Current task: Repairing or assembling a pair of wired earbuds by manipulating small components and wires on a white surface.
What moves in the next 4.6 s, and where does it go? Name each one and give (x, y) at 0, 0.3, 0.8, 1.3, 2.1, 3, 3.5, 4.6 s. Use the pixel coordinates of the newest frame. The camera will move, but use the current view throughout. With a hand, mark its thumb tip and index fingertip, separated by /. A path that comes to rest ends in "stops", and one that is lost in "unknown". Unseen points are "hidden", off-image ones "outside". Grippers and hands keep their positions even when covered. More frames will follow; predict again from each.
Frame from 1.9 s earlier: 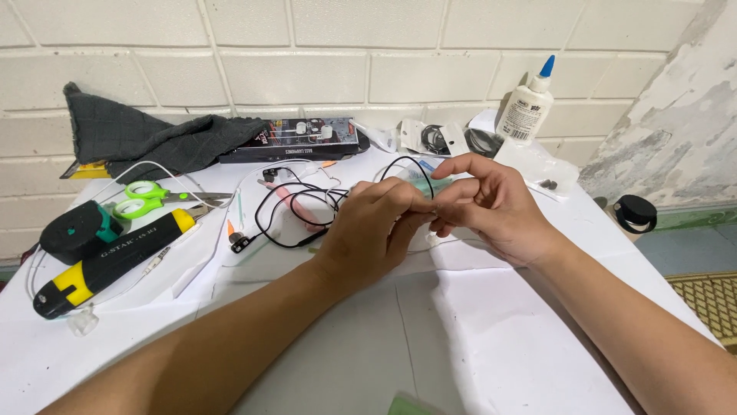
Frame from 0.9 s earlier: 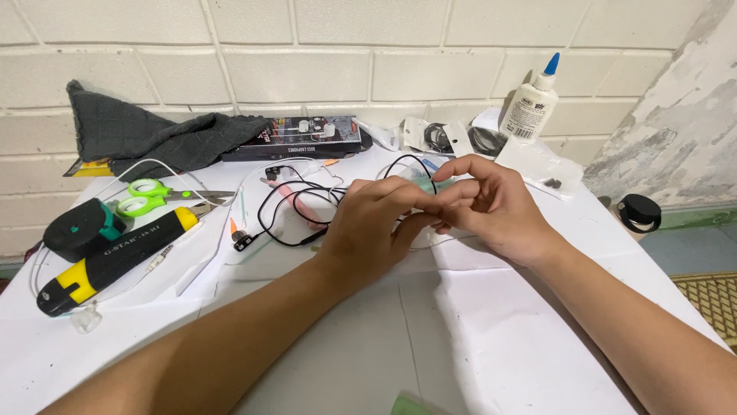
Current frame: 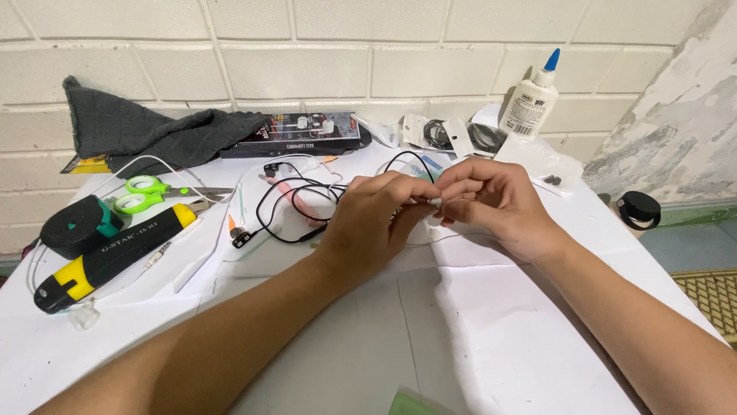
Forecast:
left hand: (427, 204)/(434, 192) (429, 204)/(432, 190) (437, 205)/(435, 197) (431, 202)/(431, 203) (435, 202)/(432, 190) (438, 214)/(437, 204) stops
right hand: (444, 211)/(436, 189) (442, 212)/(443, 195) (443, 222)/(444, 198) (447, 201)/(438, 188) (441, 206)/(433, 190) (446, 202)/(431, 206) (448, 202)/(431, 211) (448, 211)/(424, 204)

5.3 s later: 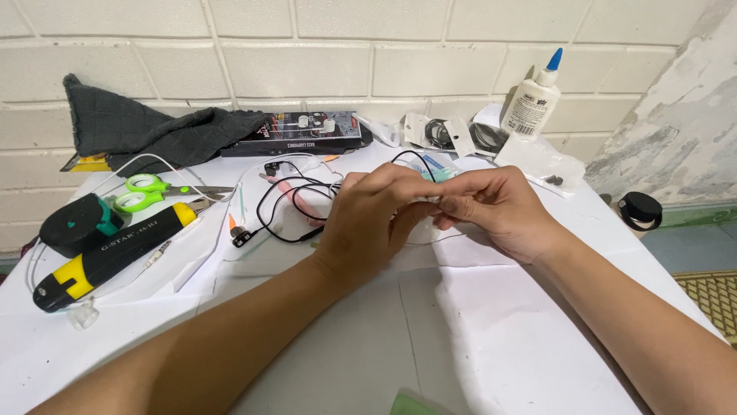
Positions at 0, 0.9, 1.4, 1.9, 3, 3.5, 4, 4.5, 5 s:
white wired earbud: (436, 201) (442, 204) (445, 202) (438, 203) (443, 201) (431, 195) (441, 192) (472, 213) (482, 221)
left hand: (433, 205)/(440, 187) (431, 210)/(433, 206) (431, 203)/(437, 200) (425, 192)/(428, 200) (434, 200)/(438, 194) (428, 193)/(428, 195) (432, 187)/(435, 195) (461, 226)/(463, 203) (474, 233)/(475, 217)
right hand: (440, 204)/(431, 195) (443, 212)/(439, 193) (446, 213)/(446, 192) (441, 216)/(441, 194) (443, 205)/(440, 185) (433, 201)/(431, 186) (444, 198)/(441, 187) (477, 226)/(477, 213) (484, 236)/(483, 220)

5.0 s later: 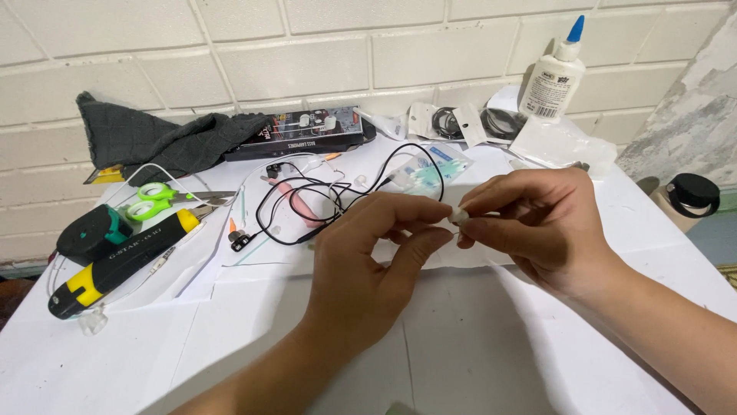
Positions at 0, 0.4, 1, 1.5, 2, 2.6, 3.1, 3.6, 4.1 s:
white wired earbud: (458, 216) (453, 224) (453, 230) (451, 223) (451, 222) (445, 209) (453, 199) (461, 205) (452, 211)
left hand: (444, 230)/(444, 213) (437, 229)/(434, 227) (428, 235)/(431, 235) (428, 231)/(438, 211) (434, 229)/(426, 222) (434, 226)/(413, 195) (451, 249)/(439, 195) (447, 240)/(444, 202) (430, 217)/(438, 218)
right hand: (465, 232)/(464, 214) (462, 243)/(464, 226) (466, 248)/(467, 226) (463, 238)/(462, 215) (458, 240)/(459, 218) (457, 224)/(456, 199) (459, 215)/(457, 192) (472, 223)/(461, 185) (460, 234)/(451, 206)

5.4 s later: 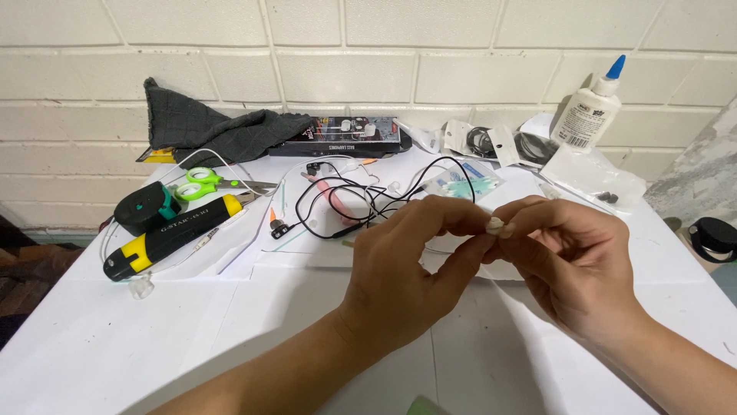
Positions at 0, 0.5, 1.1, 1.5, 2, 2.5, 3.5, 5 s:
white wired earbud: (499, 227) (498, 232) (495, 227) (490, 226) (491, 231) (488, 230) (481, 217) (515, 177)
left hand: (485, 231)/(486, 222) (478, 231)/(485, 220) (485, 232)/(476, 214) (489, 235)/(476, 217) (487, 234)/(476, 231) (490, 237)/(481, 219) (471, 217)/(473, 216) (474, 195)/(475, 186)
right hand: (504, 246)/(507, 241) (509, 243)/(503, 225) (507, 238)/(499, 227) (510, 237)/(524, 226) (509, 231)/(500, 240) (507, 231)/(509, 235) (492, 223)/(485, 213) (519, 177)/(517, 174)

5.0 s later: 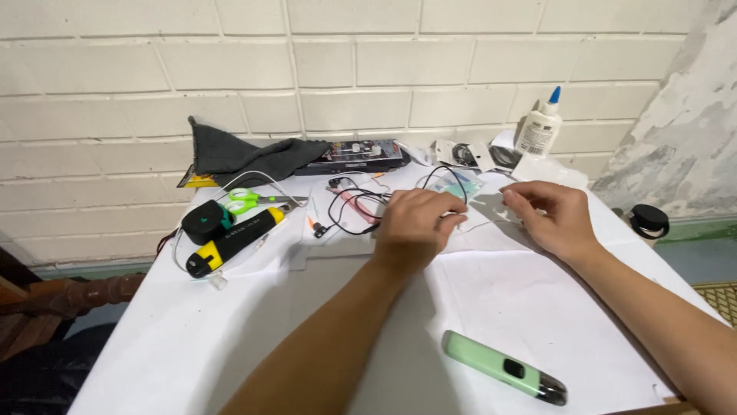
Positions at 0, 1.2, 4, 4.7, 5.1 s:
white wired earbud: (503, 194) (476, 183) (485, 197) stops
left hand: (463, 217)/(463, 208) (481, 207)/(483, 208) unknown
right hand: (508, 194)/(506, 190) (485, 197)/(479, 179) (508, 205)/(487, 195) (488, 203)/(485, 189) (491, 203)/(483, 188)

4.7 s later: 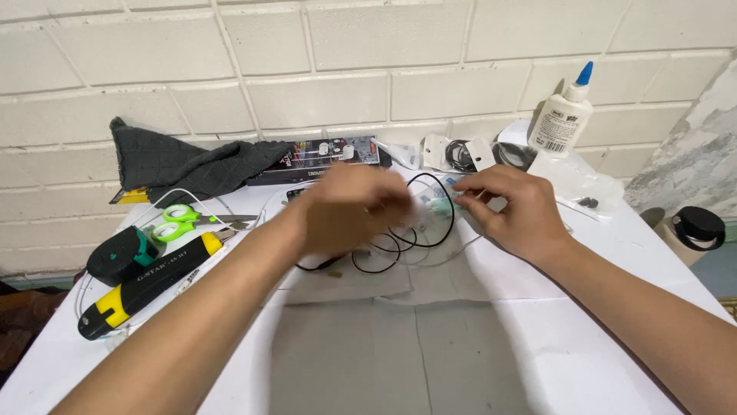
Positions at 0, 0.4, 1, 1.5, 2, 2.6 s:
white wired earbud: (454, 193) (455, 192) (456, 192) (452, 199) (443, 203) (423, 239)
white earbud with stem: hidden hidden (360, 178) (376, 190) (373, 195) hidden
left hand: (400, 226)/(412, 225) (380, 215)/(385, 213) (368, 182)/(369, 171) (378, 193)/(381, 177) (378, 200)/(377, 187) (390, 202)/(378, 221)
right hand: (463, 198)/(458, 184) (464, 197)/(455, 183) (464, 196)/(453, 182) (462, 205)/(453, 191) (470, 209)/(453, 202) (431, 245)/(423, 236)

